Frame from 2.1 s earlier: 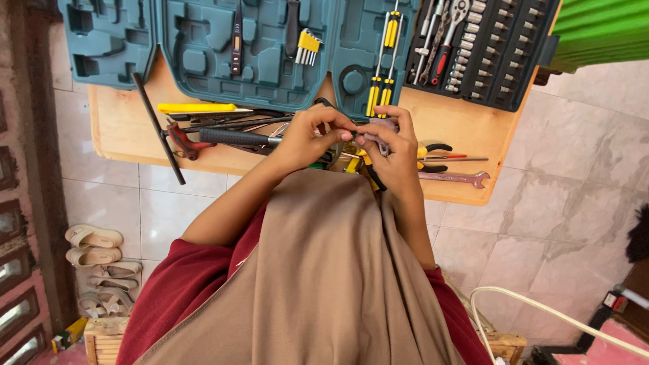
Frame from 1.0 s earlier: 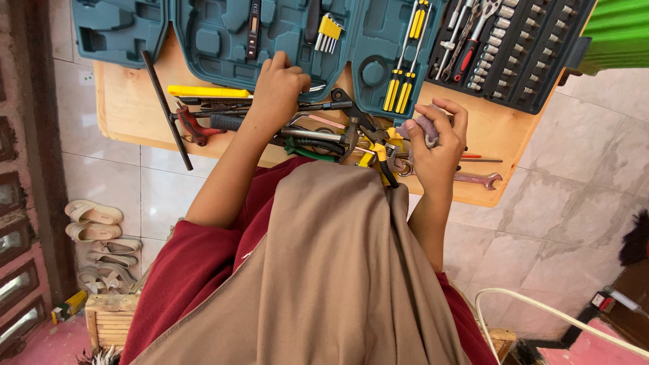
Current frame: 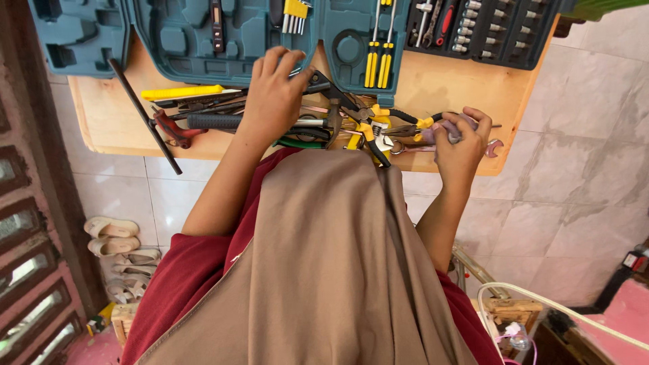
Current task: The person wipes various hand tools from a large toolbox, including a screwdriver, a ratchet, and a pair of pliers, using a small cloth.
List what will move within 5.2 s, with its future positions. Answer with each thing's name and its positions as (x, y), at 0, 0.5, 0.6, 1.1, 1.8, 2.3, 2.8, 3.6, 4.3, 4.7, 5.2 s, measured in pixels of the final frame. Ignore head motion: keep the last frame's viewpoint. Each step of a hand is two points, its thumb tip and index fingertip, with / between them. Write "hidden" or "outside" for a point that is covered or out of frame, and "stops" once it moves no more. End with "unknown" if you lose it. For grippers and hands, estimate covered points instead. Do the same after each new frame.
small purple-grey cloth: (446, 132) (454, 152) (441, 151) (427, 134) (439, 141) (357, 159) (422, 101) (479, 69) (430, 91) (430, 83) (452, 90)
long silver hex key: (491, 126) (491, 126) (491, 126) (491, 126) (491, 126) (371, 92) (394, 123) (400, 101) (378, 105) (373, 67) (299, 29)
left hand: (295, 87)/(308, 67) (324, 103)/(338, 83) (329, 105)/(344, 85) (330, 112)/(345, 89) (311, 103)/(324, 77) (360, 96)/(375, 81) (362, 124)/(370, 115) (358, 99)/(347, 108) (340, 84)/(326, 96) (348, 81)/(352, 62) (286, 48)/(308, 54)
right hand: (439, 126)/(445, 116) (445, 153)/(449, 138) (430, 153)/(436, 138) (409, 128)/(423, 117) (439, 129)/(443, 126) (351, 160)/(348, 157) (414, 103)/(431, 93) (510, 54)/(499, 60) (457, 76)/(445, 89) (464, 64)/(433, 86) (492, 81)/(469, 73)

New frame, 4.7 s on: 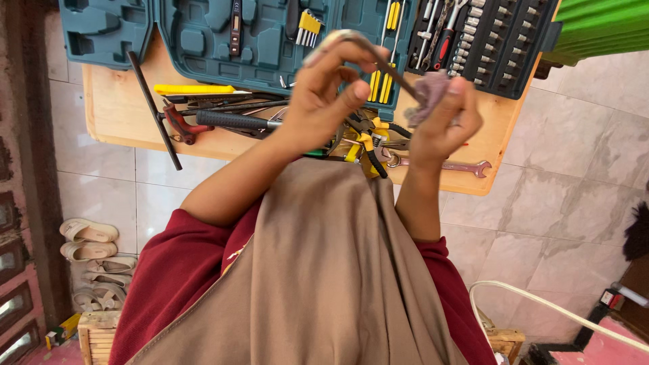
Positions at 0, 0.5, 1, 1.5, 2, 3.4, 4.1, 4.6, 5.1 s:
small purple-grey cloth: (429, 96) (447, 106) (427, 114) (495, 117) (430, 127) (436, 107) (496, 17) (416, 12) (377, 41)
long silver hex key: (385, 67) (334, 21) (393, 141) (387, 129) (390, 138) (387, 109) (357, 30) (367, 39) (366, 62)
left hand: (361, 80)/(365, 66) (306, 48)/(325, 57) (384, 156)/(385, 139) (377, 136)/(384, 123) (380, 141)/(389, 129) (369, 123)/(380, 109) (315, 71)/(333, 53) (318, 78)/(338, 55) (323, 90)/(345, 44)
right hand: (460, 80)/(431, 100) (483, 100)/(463, 92) (446, 100)/(430, 106) (532, 111)/(498, 109) (468, 118)/(435, 123) (455, 101)/(440, 84) (565, 13)/outside (424, 11)/outside (414, 46)/(400, 9)

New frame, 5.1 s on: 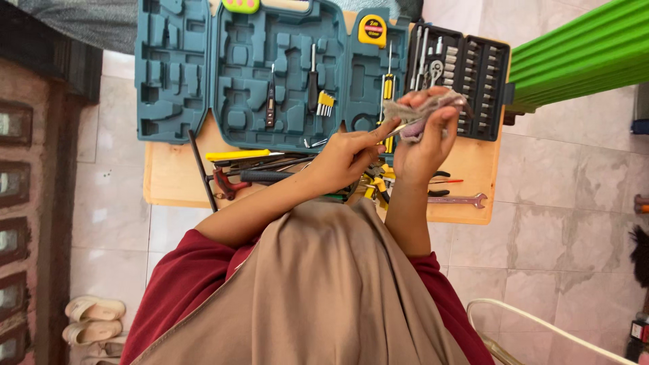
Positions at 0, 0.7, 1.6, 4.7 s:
small purple-grey cloth: (421, 112) (381, 148) (429, 146) (424, 134)
long silver hex key: (404, 126) (391, 120) (280, 69) (332, 53)
left hand: (378, 148)/(395, 115) (392, 126)/(387, 117) (257, 6)/(261, 13) unknown
right hand: (451, 113)/(434, 91) (372, 139)/(369, 128) (438, 139)/(426, 139) (424, 123)/(427, 112)

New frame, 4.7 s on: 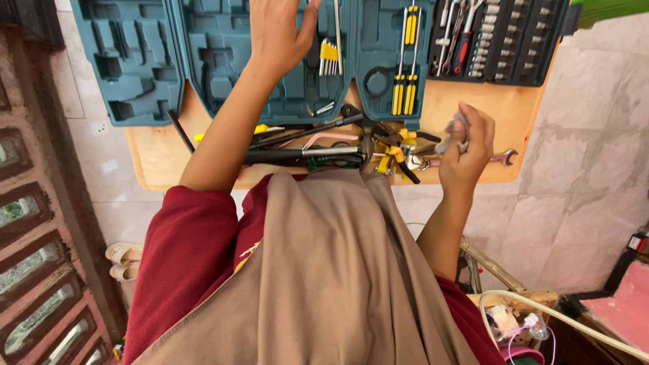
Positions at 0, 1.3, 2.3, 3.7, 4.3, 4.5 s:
small purple-grey cloth: (456, 134) (429, 198) (422, 182) (449, 147) (409, 171) (444, 167)
yellow and black combination pliers: (393, 143) (410, 155) (385, 127) (393, 134) (378, 137) (389, 143)
right hand: (459, 120)/(464, 104) (410, 186)/(427, 185) (407, 204)/(422, 156) (433, 144)/(439, 126) (406, 165)/(420, 150) (438, 161)/(450, 146)

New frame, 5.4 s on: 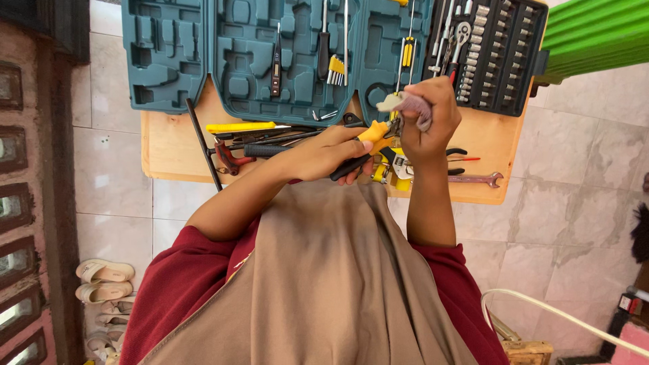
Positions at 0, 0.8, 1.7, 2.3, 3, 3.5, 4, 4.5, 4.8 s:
small purple-grey cloth: (408, 106) (401, 100) (464, 85) (443, 102) (448, 63) (449, 35) (454, 12) (422, 19) (451, 5)
yellow and black combination pliers: (375, 136) (372, 117) (379, 128) (376, 140) (361, 123) (360, 106) (374, 74) (371, 60) (363, 55)
left hand: (368, 143)/(374, 157) (354, 141)/(367, 99) (368, 144)/(382, 130) (364, 167)/(376, 136) (355, 144)/(362, 122) (357, 124)/(363, 102) (371, 91)/(374, 73) (368, 85)/(374, 57) (366, 81)/(372, 54)
right hand: (398, 103)/(409, 88) (389, 99)/(408, 79) (453, 94)/(469, 69) (436, 107)/(449, 81) (452, 69)/(446, 43) (444, 38)/(454, 16) (456, 7)/(449, 0) (431, 10)/(425, 3) (466, 3)/outside

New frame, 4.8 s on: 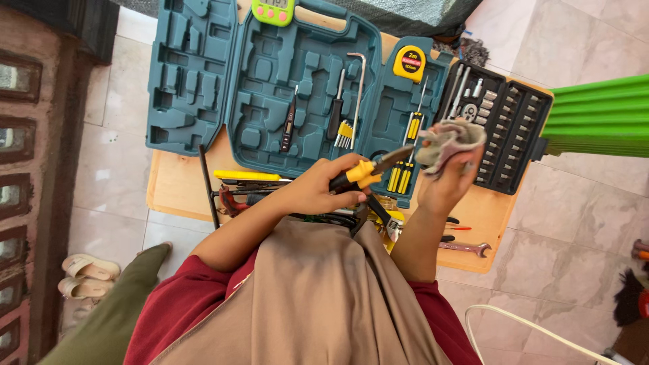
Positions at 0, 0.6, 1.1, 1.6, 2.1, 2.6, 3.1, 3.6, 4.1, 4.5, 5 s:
small purple-grey cloth: (450, 146) (454, 148) (461, 148) (447, 162) (434, 171) (459, 202) (421, 223) (462, 232) (447, 245) (431, 272) (499, 275)
yellow and black combination pliers: (365, 172) (370, 186) (374, 189) (381, 181) (386, 183) (402, 220) (393, 226) (387, 239) (383, 255) (390, 264) (386, 241)
left hand: (364, 198)/(373, 172) (366, 207)/(377, 179) (368, 207)/(383, 179) (363, 198)/(379, 161) (367, 197)/(388, 167) (376, 226)/(402, 202) (377, 227)/(405, 212) (365, 246)/(388, 231) (372, 271)/(385, 253) (382, 272)/(392, 250) (380, 262)/(399, 229)
right hand: (463, 155)/(457, 125) (464, 149)/(453, 125) (461, 151)/(464, 131) (455, 164)/(444, 144) (429, 168)/(432, 151) (472, 209)/(466, 183) (409, 216)/(429, 202) (452, 226)/(474, 212) (451, 251)/(459, 223) (434, 289)/(456, 250) (513, 305)/(526, 261)

